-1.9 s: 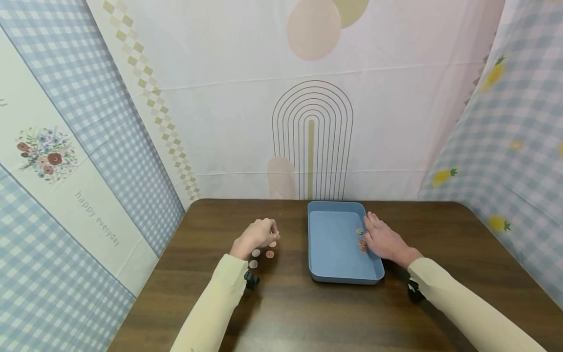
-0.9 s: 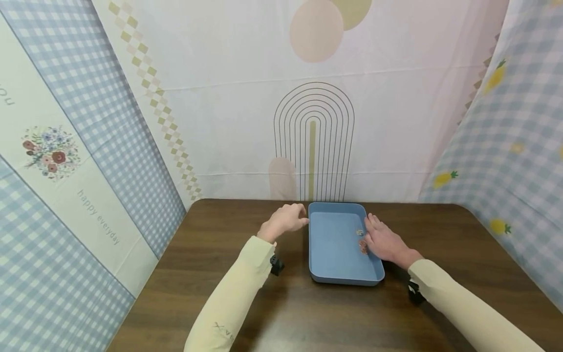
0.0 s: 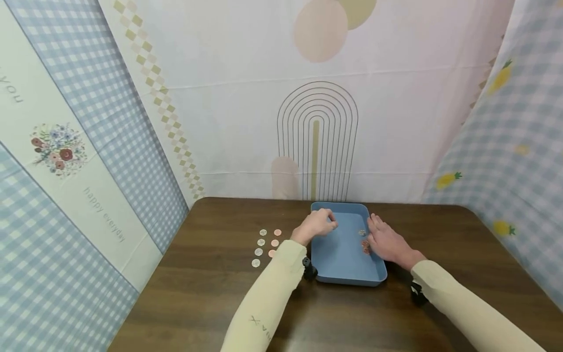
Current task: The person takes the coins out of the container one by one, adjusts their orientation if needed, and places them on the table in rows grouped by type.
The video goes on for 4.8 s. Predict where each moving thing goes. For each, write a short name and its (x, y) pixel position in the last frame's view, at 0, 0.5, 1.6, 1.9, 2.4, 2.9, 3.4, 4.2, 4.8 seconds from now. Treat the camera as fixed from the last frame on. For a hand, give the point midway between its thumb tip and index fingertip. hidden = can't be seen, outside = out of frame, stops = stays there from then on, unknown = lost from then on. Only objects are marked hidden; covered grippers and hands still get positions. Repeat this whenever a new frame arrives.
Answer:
silver coin: (362, 233) (362, 233) hidden hidden hidden hidden hidden hidden (330, 231)
left hand: (339, 223) (348, 230) (365, 231) (365, 233) (361, 236) (362, 236) (354, 234) (344, 225) (333, 227)

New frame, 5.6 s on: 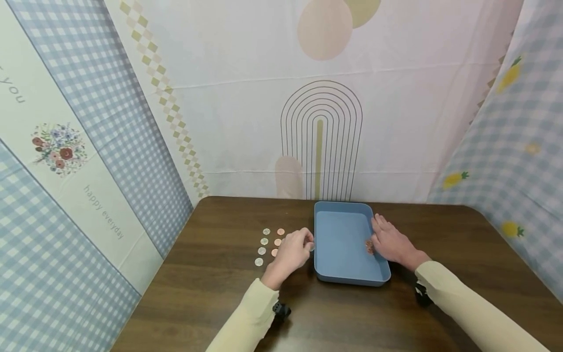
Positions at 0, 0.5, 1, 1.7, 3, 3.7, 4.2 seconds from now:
silver coin: (311, 247) (295, 259) (265, 271) (250, 279) stops
left hand: (314, 242) (298, 253) (269, 266) (252, 275) (267, 249) (299, 239) (319, 238)

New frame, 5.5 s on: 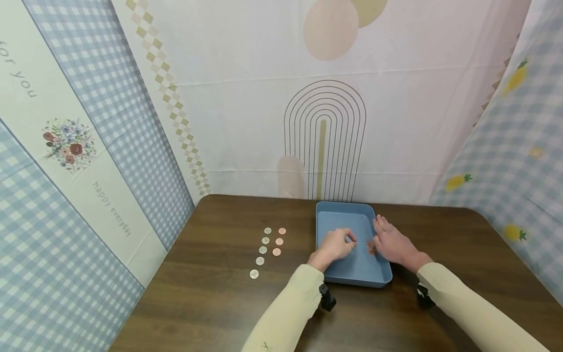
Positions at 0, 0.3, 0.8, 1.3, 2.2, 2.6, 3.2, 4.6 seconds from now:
copper coin: (370, 244) (370, 244) (370, 244) (369, 243) (367, 249) hidden hidden (313, 231)
left hand: (357, 243) (364, 246) (367, 238) (371, 238) (369, 247) (366, 248) (356, 247) (315, 227)

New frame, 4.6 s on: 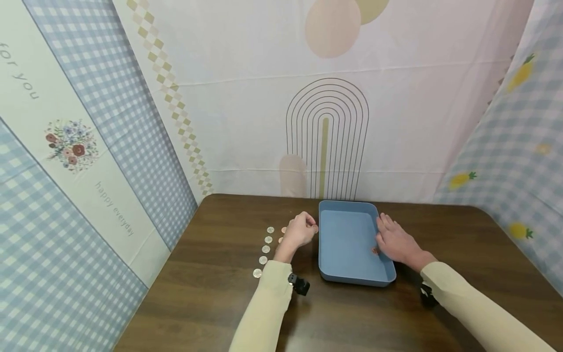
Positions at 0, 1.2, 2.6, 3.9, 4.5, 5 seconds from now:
copper coin: (316, 230) (287, 249) (271, 269) (276, 264) stops
left hand: (317, 226) (290, 247) (273, 268) (309, 241) (335, 242) (355, 246)

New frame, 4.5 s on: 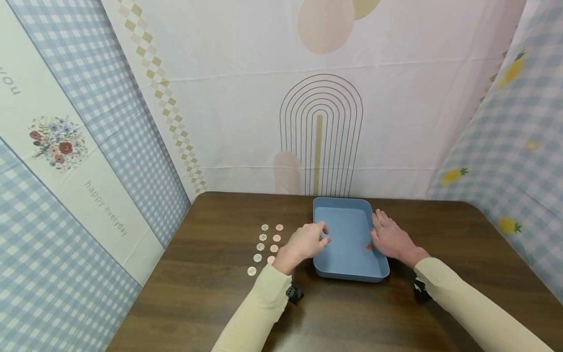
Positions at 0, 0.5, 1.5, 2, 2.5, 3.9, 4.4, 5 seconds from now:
left hand: (330, 236) (349, 240) (368, 244) (373, 247) (368, 251) (359, 250) (349, 248) (340, 249)

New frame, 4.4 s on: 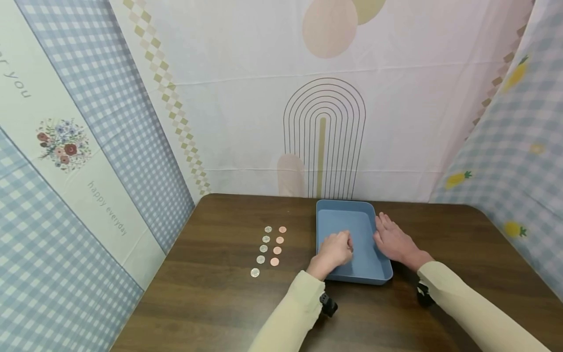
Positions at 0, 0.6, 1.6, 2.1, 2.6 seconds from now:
left hand: (352, 249) (343, 251) (320, 257) (290, 263) unknown

